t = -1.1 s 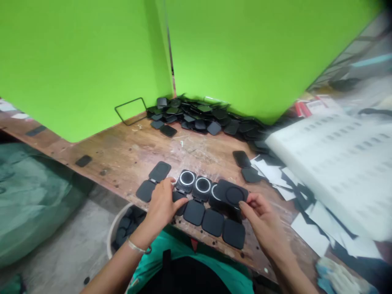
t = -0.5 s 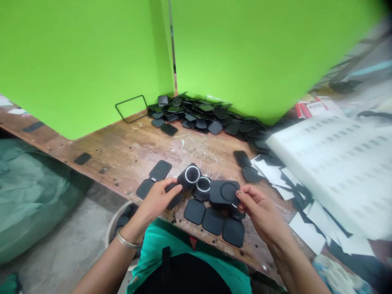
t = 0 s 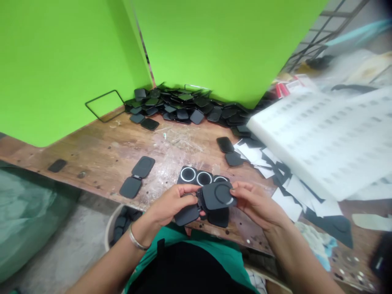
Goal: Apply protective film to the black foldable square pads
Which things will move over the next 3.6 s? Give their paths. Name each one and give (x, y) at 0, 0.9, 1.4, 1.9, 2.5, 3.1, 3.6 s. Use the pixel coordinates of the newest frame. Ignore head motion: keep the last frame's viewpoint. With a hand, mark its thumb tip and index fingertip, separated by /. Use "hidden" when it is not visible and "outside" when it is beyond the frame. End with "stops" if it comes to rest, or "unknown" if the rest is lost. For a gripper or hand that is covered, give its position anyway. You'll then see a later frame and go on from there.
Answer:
black square cover with embossed ring: (217, 195) (219, 204) (220, 205) (219, 207) (216, 206) (212, 203) (212, 200)
black foldable square pad: (195, 207) (198, 216) (198, 217) (198, 217) (196, 215) stops
left hand: (203, 201)/(209, 192) (209, 208)/(215, 200) (211, 208)/(215, 199) (210, 208)/(214, 199) (205, 208)/(210, 197) (206, 206)/(211, 195) (204, 204)/(206, 191)
right hand: (229, 191)/(233, 194) (228, 198)/(236, 201) (228, 199)/(237, 203) (228, 202)/(239, 206) (226, 201)/(235, 207) (224, 196)/(229, 202) (216, 185)/(220, 195)

